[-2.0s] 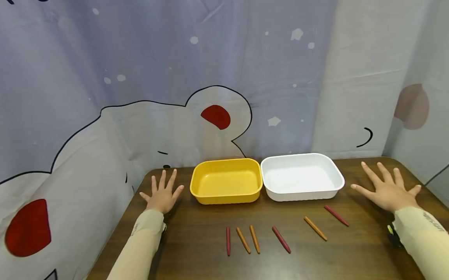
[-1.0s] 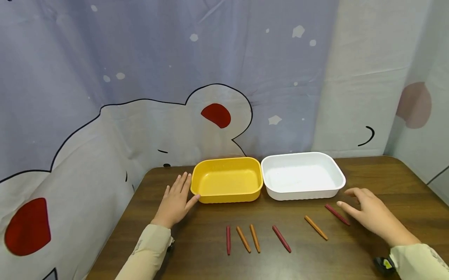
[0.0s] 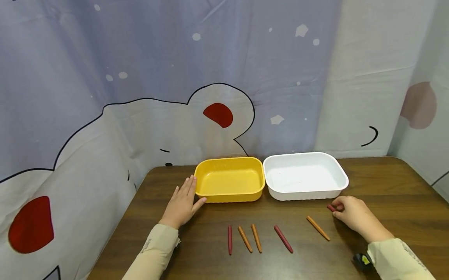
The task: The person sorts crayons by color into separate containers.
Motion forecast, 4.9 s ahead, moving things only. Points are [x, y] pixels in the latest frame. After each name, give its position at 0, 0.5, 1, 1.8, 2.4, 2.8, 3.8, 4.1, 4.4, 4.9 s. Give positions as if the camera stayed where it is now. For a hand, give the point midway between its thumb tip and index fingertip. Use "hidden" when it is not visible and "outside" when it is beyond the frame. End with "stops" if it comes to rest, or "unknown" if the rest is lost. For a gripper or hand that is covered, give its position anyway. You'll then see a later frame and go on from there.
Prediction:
red crayon: [333, 209] [332, 208] [328, 205] [312, 198] [296, 178] [290, 176] [277, 181] [270, 181] stops
right hand: [328, 207] [328, 207] [322, 205] [303, 190] [290, 172] [282, 170] [272, 179] [272, 176] [273, 173] [284, 174]

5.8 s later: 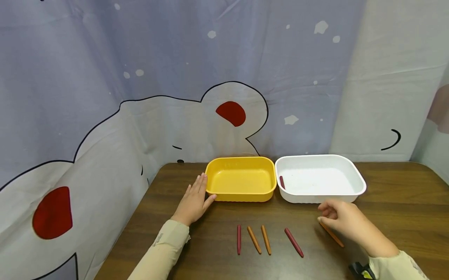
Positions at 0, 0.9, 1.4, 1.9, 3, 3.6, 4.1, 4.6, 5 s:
orange crayon: [332, 234] [328, 230] [326, 226] [321, 222] [289, 203] [261, 183] [248, 179] [234, 182] [229, 186]
right hand: [314, 214] [320, 224] [321, 224] [315, 220] [280, 194] [256, 176] [243, 173] [233, 176] [237, 174]

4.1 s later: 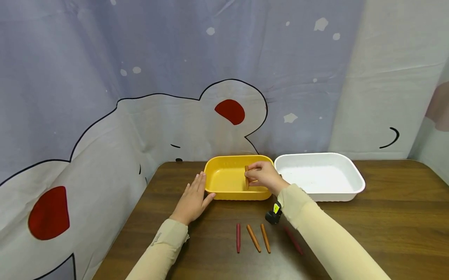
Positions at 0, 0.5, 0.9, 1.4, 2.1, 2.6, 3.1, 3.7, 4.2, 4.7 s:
orange crayon: [247, 177] [233, 181] [228, 185] stops
red crayon: [294, 241] [294, 241] [294, 241] [294, 241] [294, 241] [294, 241] [288, 232] [287, 227] [288, 226] [290, 216]
right hand: [242, 172] [232, 175] [236, 173] [248, 177] [269, 201] [280, 223] [286, 232] [283, 227] [278, 217] [280, 207]

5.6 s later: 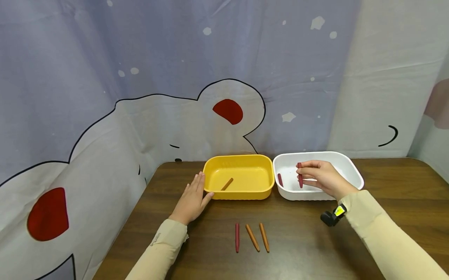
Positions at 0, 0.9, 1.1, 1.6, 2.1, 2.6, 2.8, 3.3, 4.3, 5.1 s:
orange crayon: [264, 237] [264, 237] [264, 237] [264, 237] [264, 237] [264, 237] [264, 237] [264, 237] [263, 230] [263, 221]
right hand: [292, 170] [293, 178] [293, 177] [292, 170] [283, 178] [266, 200] [263, 207] [260, 224] [261, 223] [255, 211]

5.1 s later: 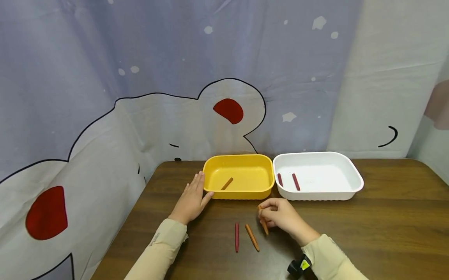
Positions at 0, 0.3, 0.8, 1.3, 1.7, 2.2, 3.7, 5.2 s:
orange crayon: [263, 221] [259, 216] [249, 191] [244, 178] [244, 179] [236, 183] stops
orange crayon: [252, 237] [252, 237] [252, 237] [252, 237] [252, 237] [252, 237] [252, 237] [249, 227]
right hand: [255, 210] [252, 203] [244, 182] [242, 169] [241, 173] [244, 172] [246, 214] [246, 226]

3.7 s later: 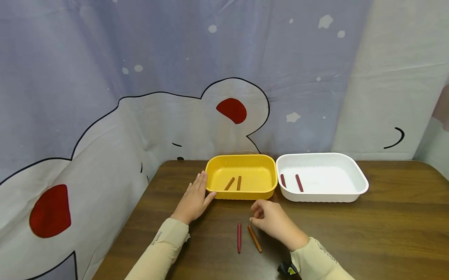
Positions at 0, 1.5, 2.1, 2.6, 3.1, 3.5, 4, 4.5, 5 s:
orange crayon: [255, 239] [251, 228] [254, 222] [253, 210] [251, 190] [250, 178] [251, 179] [242, 183] [242, 183]
right hand: [249, 215] [249, 227] [248, 213] [248, 201] [247, 182] [247, 171] [247, 172] stops

